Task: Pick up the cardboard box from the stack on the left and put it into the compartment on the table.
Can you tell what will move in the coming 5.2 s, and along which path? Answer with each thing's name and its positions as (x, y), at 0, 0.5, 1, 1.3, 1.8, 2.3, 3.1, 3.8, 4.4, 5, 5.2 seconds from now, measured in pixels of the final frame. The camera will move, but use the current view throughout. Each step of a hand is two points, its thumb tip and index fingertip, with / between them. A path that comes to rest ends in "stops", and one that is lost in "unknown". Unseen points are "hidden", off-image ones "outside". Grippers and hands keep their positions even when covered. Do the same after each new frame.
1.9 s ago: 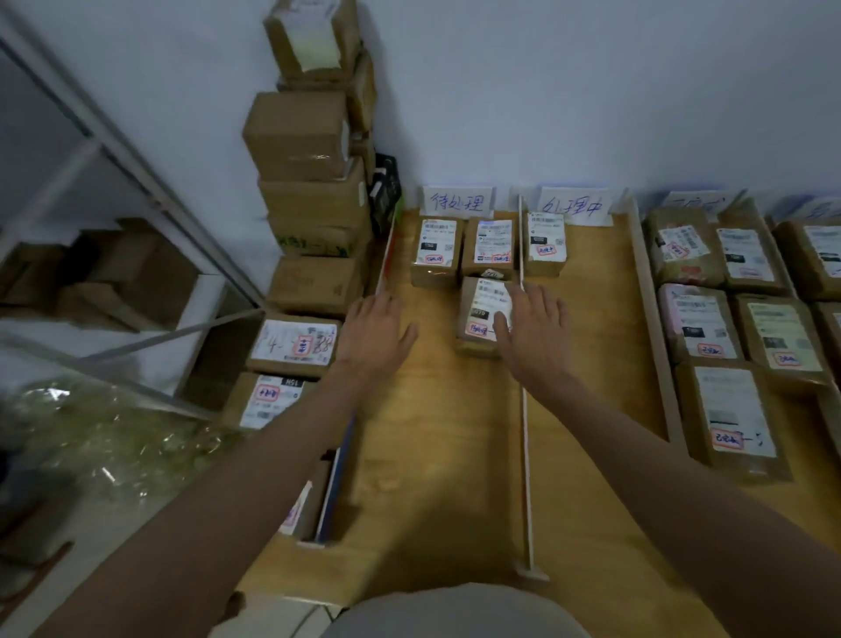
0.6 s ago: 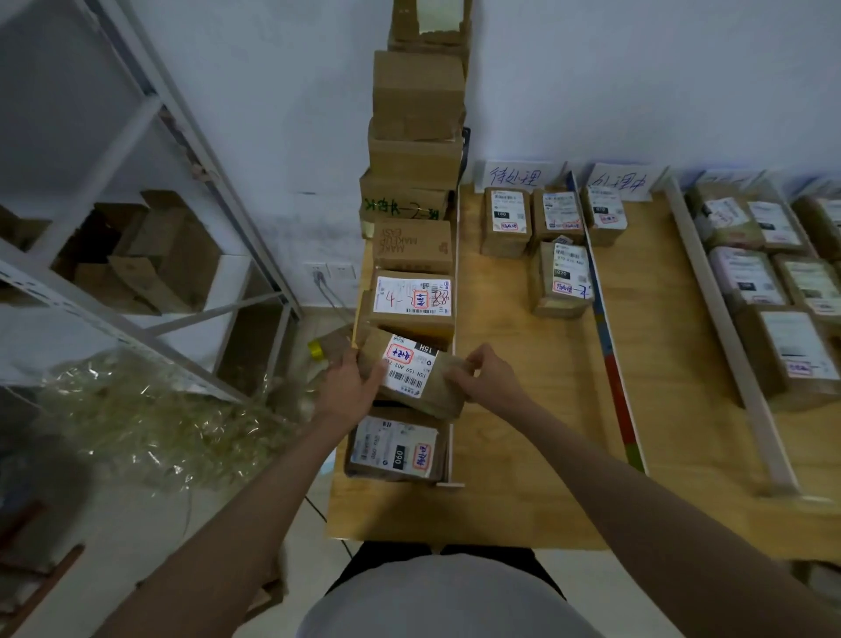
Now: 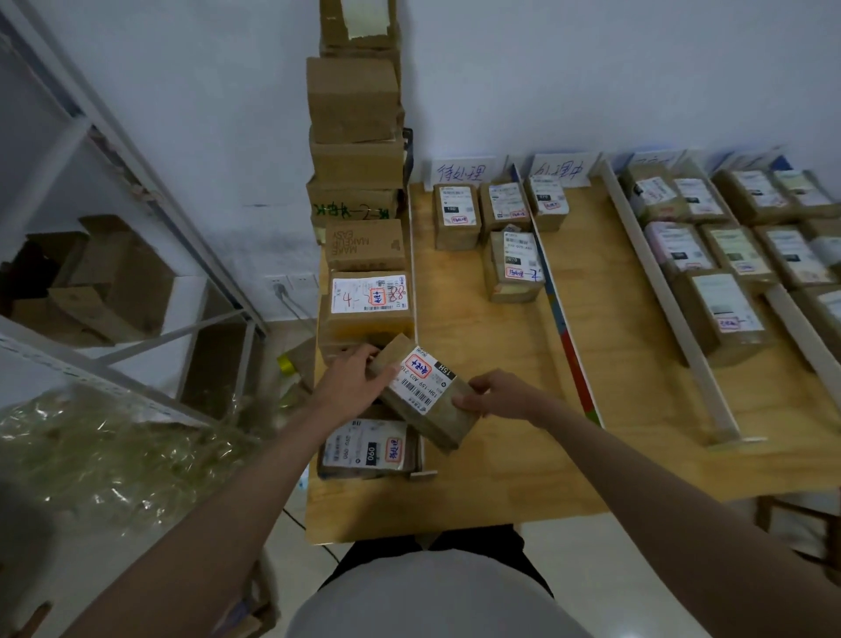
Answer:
small cardboard box with barcode label: (426, 389) (514, 369) (523, 322) (548, 301) (616, 284) (656, 245) (611, 204) (592, 198) stops
left hand: (399, 364)/(383, 354) (461, 347)/(449, 340) (475, 304)/(459, 290) (491, 292)/(470, 280) (553, 284)/(528, 268) (576, 244)/(554, 233) (567, 204)/(547, 192) (559, 211)/(542, 203) (572, 221)/(549, 217) (454, 258)/(431, 249) (387, 275)/(368, 264)
right hand: (452, 397)/(461, 396) (529, 387)/(536, 402) (529, 338)/(531, 355) (553, 314)/(555, 333) (629, 293)/(628, 315) (670, 254)/(667, 273) (622, 209)/(623, 227) (603, 205)/(605, 223) (649, 208)/(649, 191) (558, 238)/(564, 215) (493, 259)/(504, 244)

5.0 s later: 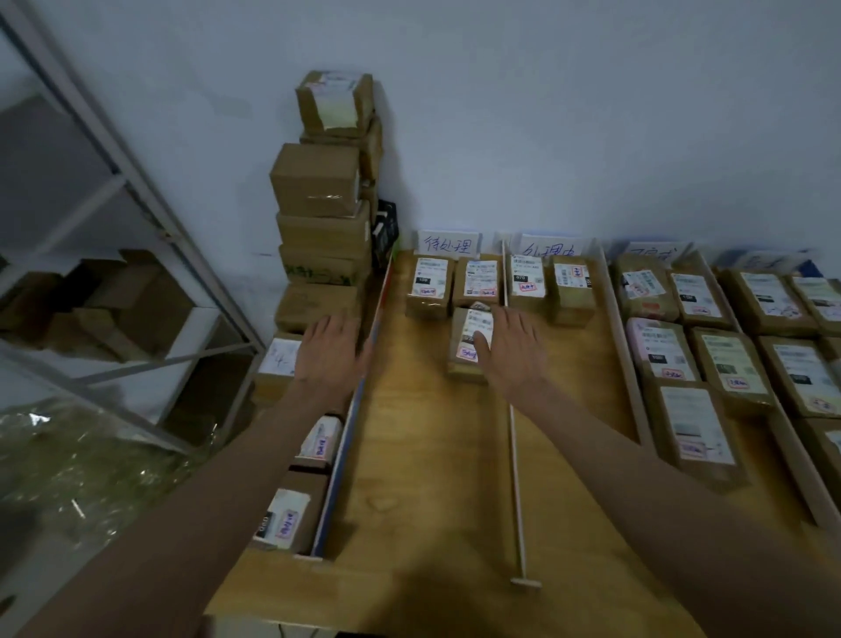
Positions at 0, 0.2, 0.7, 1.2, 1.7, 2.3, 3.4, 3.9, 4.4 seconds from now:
cardboard box with red-marked label and handwritten 4: (279, 364) (279, 364) (304, 365) (302, 366) (320, 364) (431, 371) (558, 346) (536, 332) (535, 330)
left hand: (366, 338)/(352, 325) (305, 346)/(294, 331) (281, 358)/(269, 357) (286, 353)/(282, 348) (308, 342)/(312, 324) (370, 344)/(369, 323) (487, 347)/(473, 330) (475, 339)/(463, 321) (479, 326)/(466, 310)
right hand: (479, 331)/(494, 308) (409, 344)/(430, 329) (325, 360)/(345, 360) (313, 371)/(342, 361) (339, 381)/(352, 391) (453, 392)/(460, 404) (571, 364)/(574, 375) (548, 346)/(552, 357) (569, 320)/(581, 318)

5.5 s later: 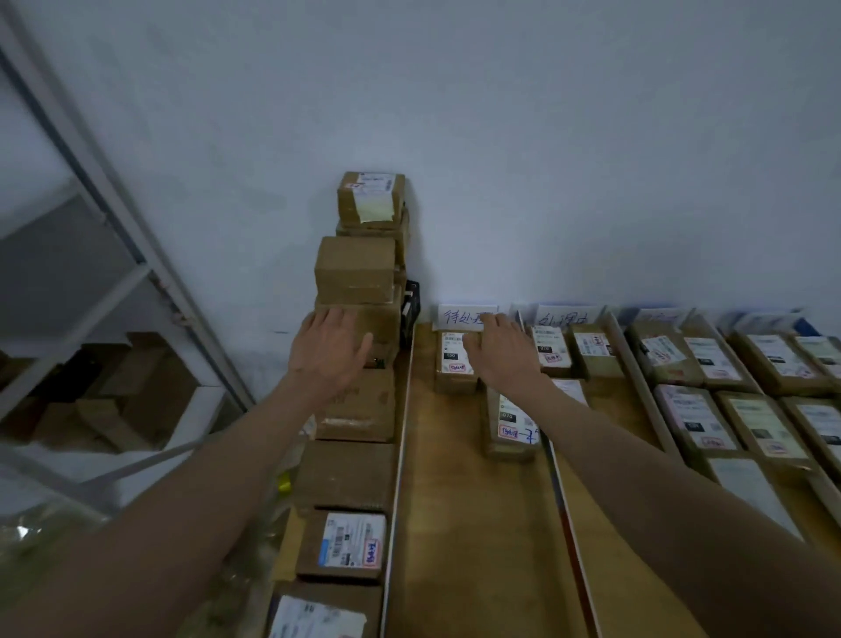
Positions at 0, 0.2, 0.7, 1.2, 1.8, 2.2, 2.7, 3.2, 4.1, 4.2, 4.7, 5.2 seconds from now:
plain cardboard box with white label and white sticker: (357, 268) (357, 268) (357, 268) (359, 265) (376, 367) (381, 428) (412, 443) (528, 476) (673, 444) (664, 434) (632, 409) (626, 412)
left hand: (367, 331)/(351, 317) (339, 307)/(326, 292) (323, 257)/(303, 249) (330, 257)/(321, 268) (349, 349)/(344, 343) (342, 429)/(348, 388) (368, 427)/(359, 401) (458, 457)/(444, 443) (622, 457)/(589, 433) (618, 451)/(583, 429) (592, 426)/(567, 413) (595, 425)/(569, 411)
right hand: (469, 332)/(484, 319) (436, 312)/(452, 303) (386, 257)/(405, 264) (387, 257)/(389, 272) (428, 368)/(425, 358) (418, 421)/(417, 427) (434, 454)/(439, 457) (553, 491)/(552, 505) (709, 451)/(703, 468) (697, 439)/(692, 454) (654, 411)/(661, 430) (644, 417)/(647, 429)

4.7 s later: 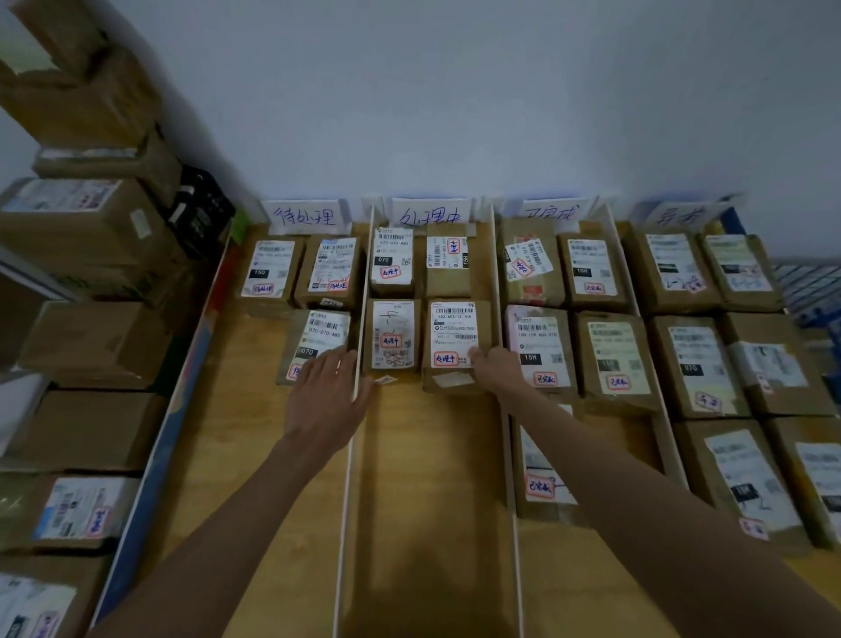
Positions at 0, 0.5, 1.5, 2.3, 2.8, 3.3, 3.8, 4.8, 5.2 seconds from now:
cardboard box with 050 label: (39, 602) (39, 602) (39, 602) (39, 602) (8, 602) (11, 608) (32, 602) (39, 606) (26, 615)
long white divider strip with colorful side: (171, 421) (171, 421) (171, 421) (171, 421) (171, 421) (219, 400) (266, 383) (293, 377) (304, 370)
left hand: (367, 376)/(351, 356) (375, 373)/(359, 352) (105, 530)/(85, 500) outside outside outside outside outside outside
right hand: (476, 346)/(477, 370) (470, 351)/(477, 362) (298, 462)/(315, 409) (49, 608)/(86, 564) (20, 626)/(57, 575) (37, 618)/(74, 564) (126, 618)/(164, 579) (132, 617)/(156, 580) (122, 606)/(160, 567)

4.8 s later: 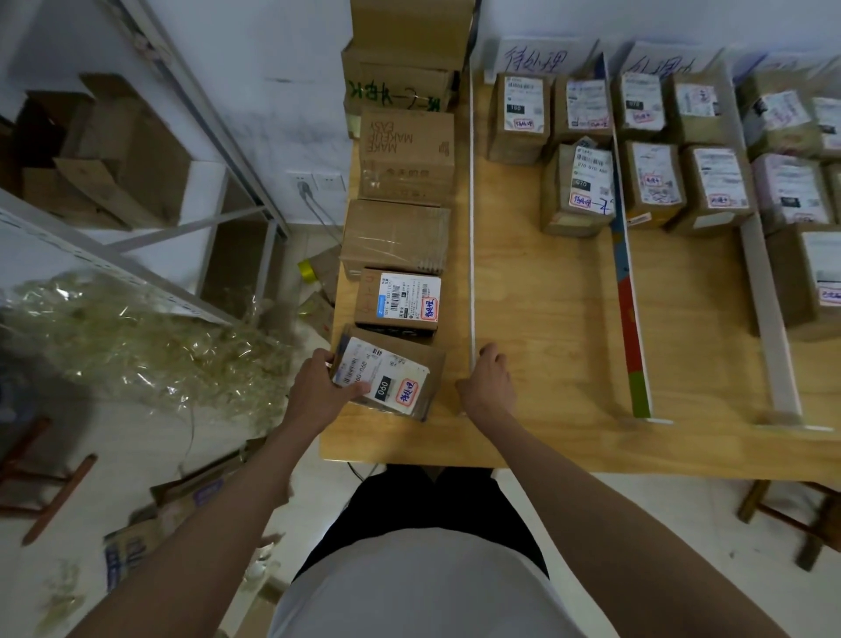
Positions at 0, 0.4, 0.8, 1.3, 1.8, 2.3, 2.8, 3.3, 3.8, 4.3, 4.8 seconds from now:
cardboard box with 050 label: (385, 375) (377, 380) (362, 388) (345, 407) (373, 406) (542, 305) (545, 165) (532, 164) (527, 173) stops
long white divider strip with colorful side: (472, 241) (472, 239) (475, 259) stops
left hand: (368, 385)/(337, 364) (360, 390)/(329, 363) (346, 393)/(308, 355) (345, 409)/(335, 421) (368, 402)/(348, 410) (539, 295)/(508, 300) (541, 164)/(511, 176) (528, 165)/(511, 177) (524, 172)/(507, 178) (560, 163)/(536, 144) (420, 252)/(387, 228)
right hand: (468, 385)/(480, 361) (467, 373)/(488, 348) (401, 383)/(413, 366) (382, 423)/(396, 409) (474, 366)/(475, 342) (648, 305)/(662, 273) (639, 201)/(650, 182) (604, 202)/(612, 182) (603, 208)/(607, 191) (629, 179)/(646, 145) (560, 240)/(572, 210)

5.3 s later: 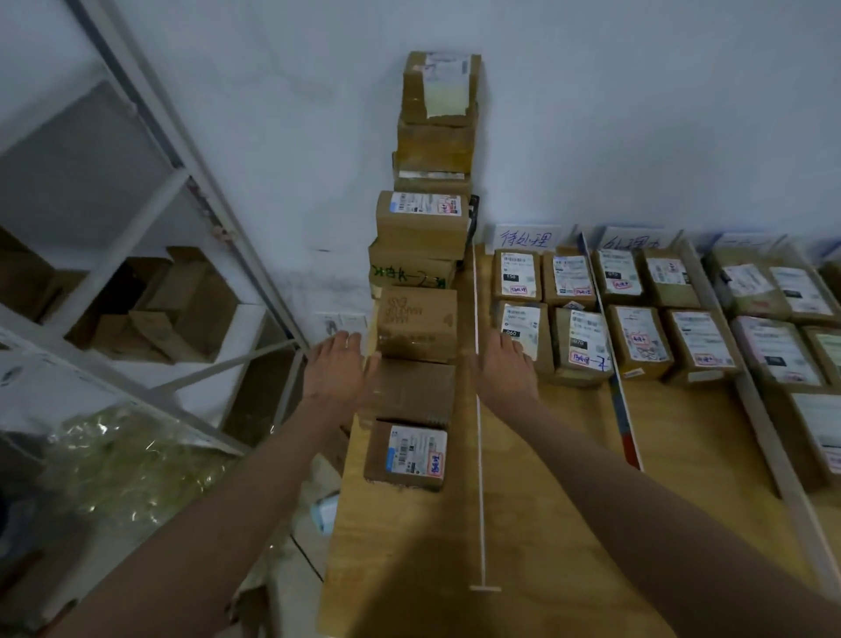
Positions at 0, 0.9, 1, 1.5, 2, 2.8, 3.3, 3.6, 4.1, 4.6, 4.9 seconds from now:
cardboard box printed MAKE MAKEUP EASY: (417, 324) (418, 307) (416, 307) (435, 368) (458, 364) (502, 393) (599, 430) (594, 427) (595, 420) stops
left hand: (376, 350)/(358, 334) (398, 306)/(386, 309) (394, 302)/(384, 310) (413, 369)/(399, 348) (431, 348)/(420, 336) (475, 377)/(462, 372) (526, 396)/(507, 376) (532, 404)/(512, 385) (533, 409)/(500, 400) (520, 413)/(491, 404) (465, 397)/(443, 394)
right hand: (473, 349)/(488, 335) (444, 312)/(457, 315) (438, 319)/(462, 313) (490, 345)/(483, 375) (491, 358)/(507, 354) (530, 392)/(543, 398) (629, 441)/(637, 472) (617, 432)/(630, 463) (620, 432)/(631, 453) (612, 430)/(642, 437) (595, 403)/(623, 392)

